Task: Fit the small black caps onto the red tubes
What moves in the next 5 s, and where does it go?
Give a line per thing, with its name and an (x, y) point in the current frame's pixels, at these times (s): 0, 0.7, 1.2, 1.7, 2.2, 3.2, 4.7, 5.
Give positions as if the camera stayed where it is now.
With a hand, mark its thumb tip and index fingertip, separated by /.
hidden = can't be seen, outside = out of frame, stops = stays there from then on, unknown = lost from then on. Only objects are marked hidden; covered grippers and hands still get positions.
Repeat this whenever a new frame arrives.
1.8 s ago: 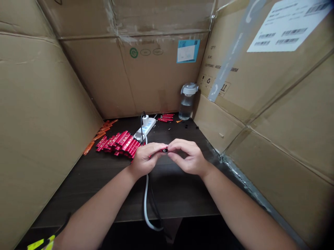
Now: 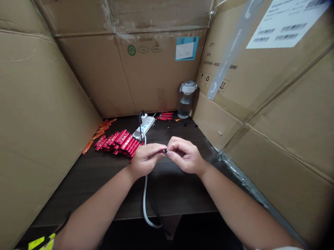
red tube: (162, 151) (164, 154) (164, 152) (163, 151) (162, 148) (157, 145) (153, 148) (154, 148)
thin black plastic insert: (165, 151) (166, 154) (166, 153) (166, 150) (164, 148) (172, 140) (163, 145) (164, 144)
left hand: (165, 155)/(170, 149) (164, 156)/(171, 152) (165, 156)/(172, 151) (164, 155)/(170, 149) (163, 152)/(169, 146) (163, 148)/(163, 142) (165, 148)/(164, 150) (165, 148)/(163, 150)
right hand: (168, 153)/(169, 155) (169, 159)/(170, 160) (170, 157)/(172, 159) (169, 153)/(172, 155) (168, 151)/(168, 154) (179, 136)/(175, 138) (166, 145)/(167, 144) (167, 144)/(166, 144)

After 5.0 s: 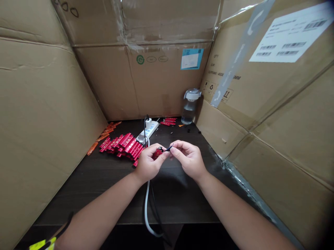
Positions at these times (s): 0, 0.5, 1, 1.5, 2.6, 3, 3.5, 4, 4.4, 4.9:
red tube: (158, 152) (164, 150) (166, 149) (167, 150) (165, 149) (165, 149) (163, 149) (161, 155) (160, 154) (158, 151)
small black cap: hidden hidden hidden hidden hidden hidden (202, 131) (189, 135) (179, 138) (165, 142)
left hand: (169, 153)/(167, 155) (168, 152)/(169, 150) (168, 154)/(170, 150) (169, 154)/(171, 150) (166, 155)/(169, 148) (167, 153)/(169, 148) (167, 150)/(166, 148) (165, 155)/(164, 152) (165, 156)/(164, 152) (162, 146)/(160, 142)
right hand: (171, 149)/(171, 149) (174, 148)/(173, 148) (172, 150)/(170, 152) (172, 152)/(172, 153) (173, 154)/(169, 153) (173, 154)/(166, 153) (174, 148)/(169, 146) (198, 136)/(196, 131) (197, 136)/(194, 136) (170, 142)/(168, 138)

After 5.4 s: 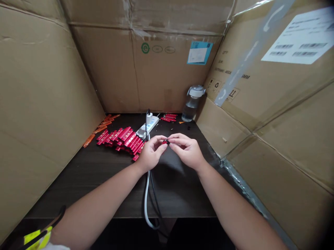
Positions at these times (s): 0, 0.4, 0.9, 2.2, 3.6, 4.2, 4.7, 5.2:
red tube: (164, 142) (159, 145) (159, 144) (158, 145) (161, 153) (160, 159) (160, 158) (159, 156)
small black cap: (201, 158) (201, 158) (201, 158) (201, 158) hidden (167, 149) (166, 148) (165, 150)
left hand: (168, 145)/(167, 140) (168, 146)/(167, 144) (167, 146)/(167, 143) (167, 146)/(169, 142) (172, 155)/(163, 160) (164, 144)/(166, 164) (165, 142)/(167, 161) (164, 142)/(165, 157)
right hand: (171, 144)/(167, 143) (169, 146)/(165, 145) (170, 142)/(168, 140) (171, 142)/(161, 145) (192, 152)/(191, 152) (169, 151)/(168, 150) (168, 151)/(167, 150) (167, 151)/(164, 150)

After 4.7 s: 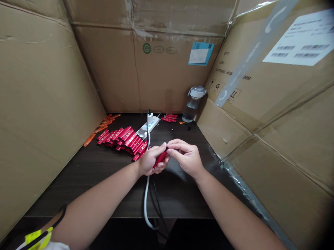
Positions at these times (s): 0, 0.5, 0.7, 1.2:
left hand: (165, 142)/(167, 161) (164, 141)/(166, 157) (165, 141)/(167, 151) (163, 138)/(167, 152)

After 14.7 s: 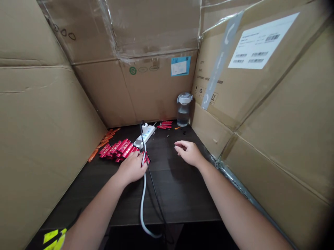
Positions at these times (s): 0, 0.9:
red tube: (147, 160) (156, 165)
right hand: (176, 147)/(173, 145) (159, 163)/(160, 159)

